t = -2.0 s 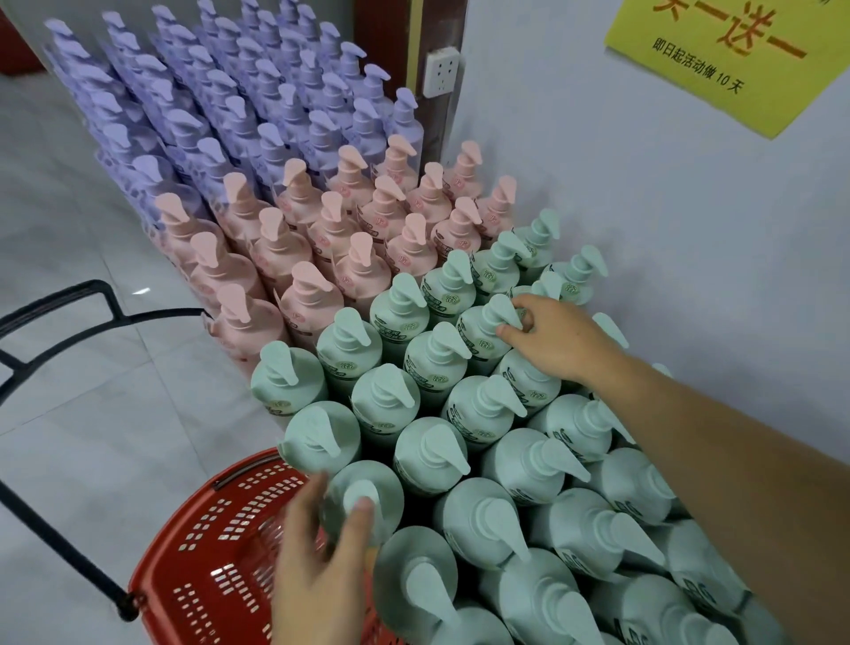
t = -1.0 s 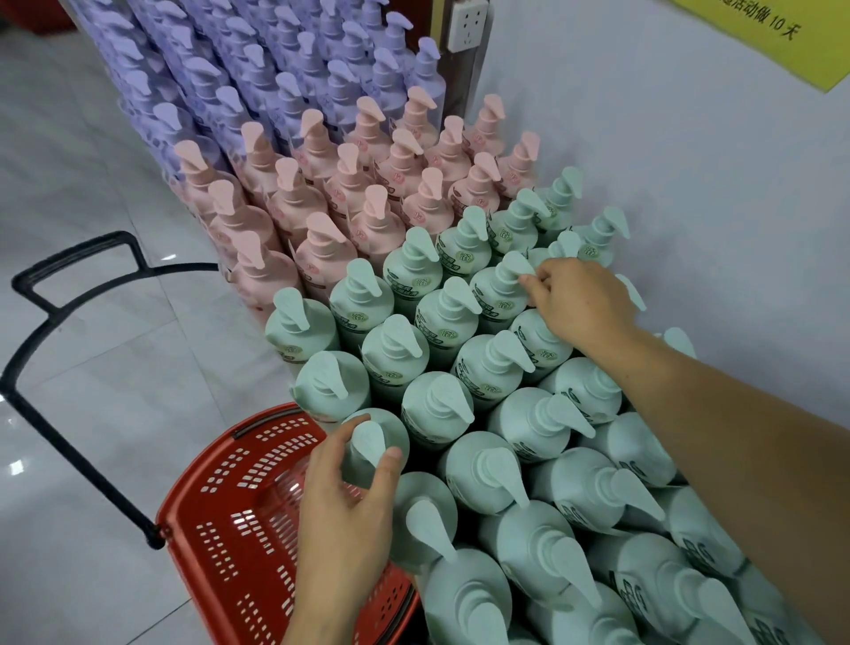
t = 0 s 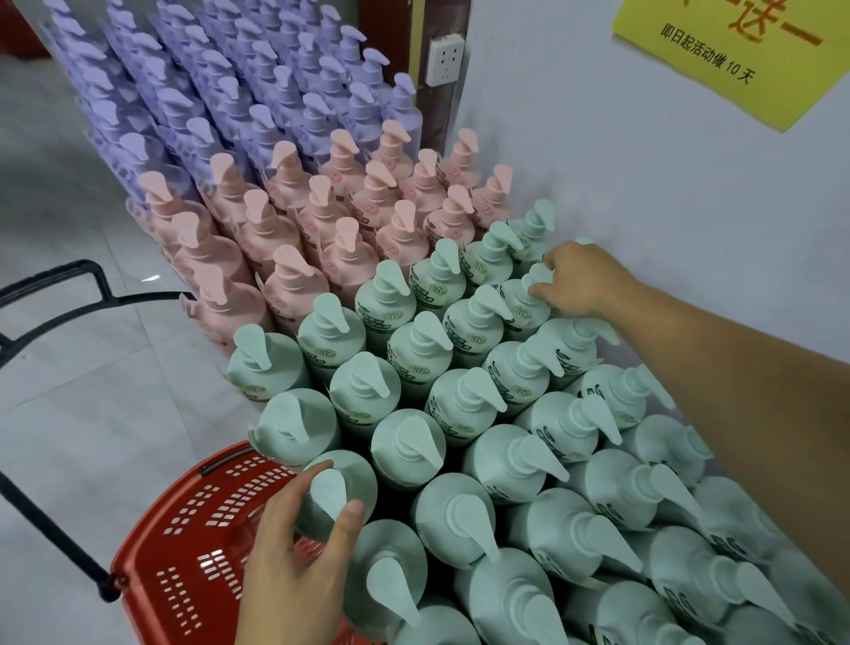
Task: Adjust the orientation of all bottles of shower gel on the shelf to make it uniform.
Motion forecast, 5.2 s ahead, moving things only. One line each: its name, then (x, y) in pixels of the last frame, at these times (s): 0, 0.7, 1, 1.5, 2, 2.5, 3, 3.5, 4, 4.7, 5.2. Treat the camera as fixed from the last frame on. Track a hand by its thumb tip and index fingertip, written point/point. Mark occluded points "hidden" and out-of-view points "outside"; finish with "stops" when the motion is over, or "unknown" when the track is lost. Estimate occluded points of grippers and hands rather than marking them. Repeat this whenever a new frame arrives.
left hand: (364, 508)/(344, 467) (367, 515)/(345, 471) (374, 509)/(349, 471) (372, 528)/(353, 471) (381, 525)/(354, 471) (374, 526)/(345, 462) (369, 521)/(342, 461) (364, 515)/(342, 462) outside/(395, 558) outside outside
right hand: (531, 289)/(553, 286) (577, 241)/(600, 243) (580, 263)/(590, 267) (585, 266)/(590, 259) (571, 264)/(586, 247) (532, 215)/(548, 199) (544, 220)/(542, 204) (502, 229)/(499, 217) outside outside outside

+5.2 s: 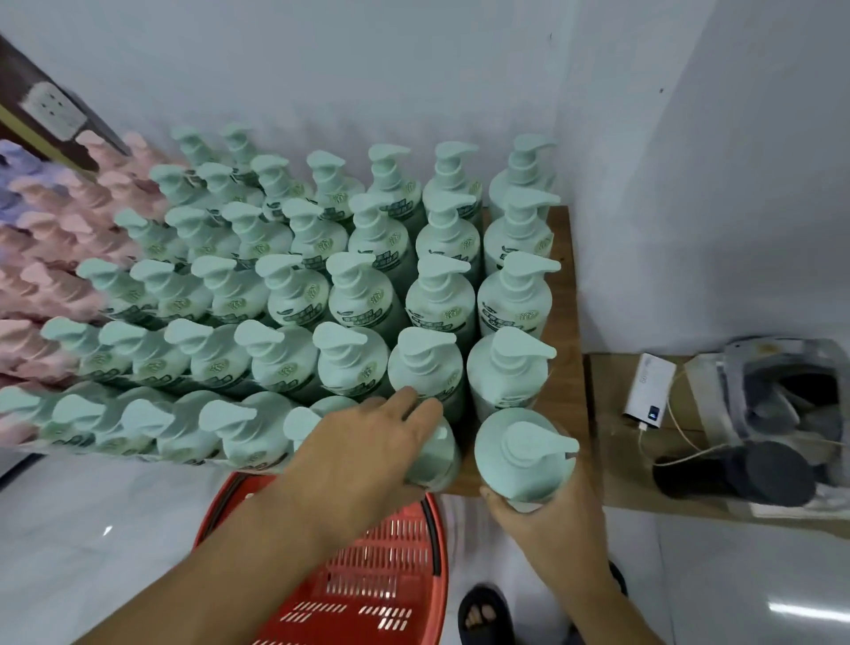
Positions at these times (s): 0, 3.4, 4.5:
mint green pump bottle: (521, 456) (486, 462) (486, 462)
mint green pump bottle: (428, 453) (410, 454) (410, 454)
mint green pump bottle: (252, 430) (280, 436) (302, 430)
mint green pump bottle: (183, 426) hidden (193, 447)
left hand: (431, 483)/(429, 424) (225, 442)/(244, 389) (183, 428)/(178, 405)
right hand: (479, 498)/(537, 425) (375, 468)/(359, 462) (217, 445)/(227, 410)

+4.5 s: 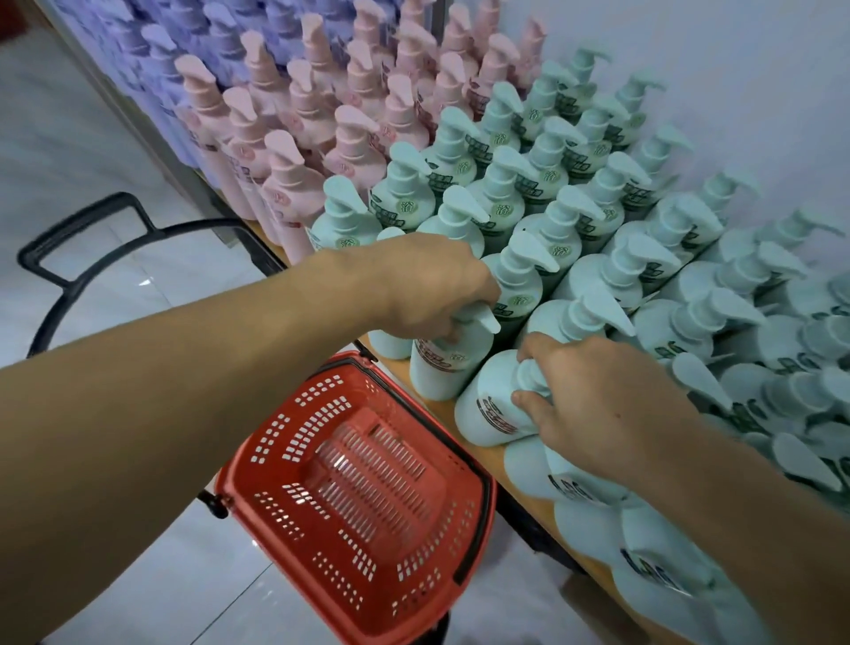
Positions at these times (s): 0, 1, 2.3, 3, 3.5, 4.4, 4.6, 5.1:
mint green pump bottle: (794, 625) (794, 625) (794, 625) (794, 625) (794, 625) (794, 625) (790, 636) (799, 644)
mint green pump bottle: (564, 468) (564, 468) (564, 468) (564, 468) (564, 468) (564, 468) (575, 461) (548, 460)
mint green pump bottle: (449, 352) (448, 348) (382, 326) (440, 330) (446, 334) (456, 344) (449, 324) (449, 324)
mint green pump bottle: (390, 332) (398, 295) (360, 264) (381, 280) hidden hidden (407, 279) (407, 279)
mint green pump bottle: (344, 223) (344, 223) (324, 231) (340, 216) stops
left hand: (459, 332)/(466, 307) (398, 261)/(414, 243) (343, 222)/(354, 199) (418, 278)/(426, 270) (448, 335)/(500, 294) (452, 321)/(530, 296) (685, 518)/(733, 452) (656, 486)/(650, 465)
right hand: (503, 381)/(517, 351) (450, 311)/(470, 307) (357, 235)/(398, 220) (454, 332)/(486, 312) (470, 321)/(518, 295) (735, 544)/(782, 482) outside outside

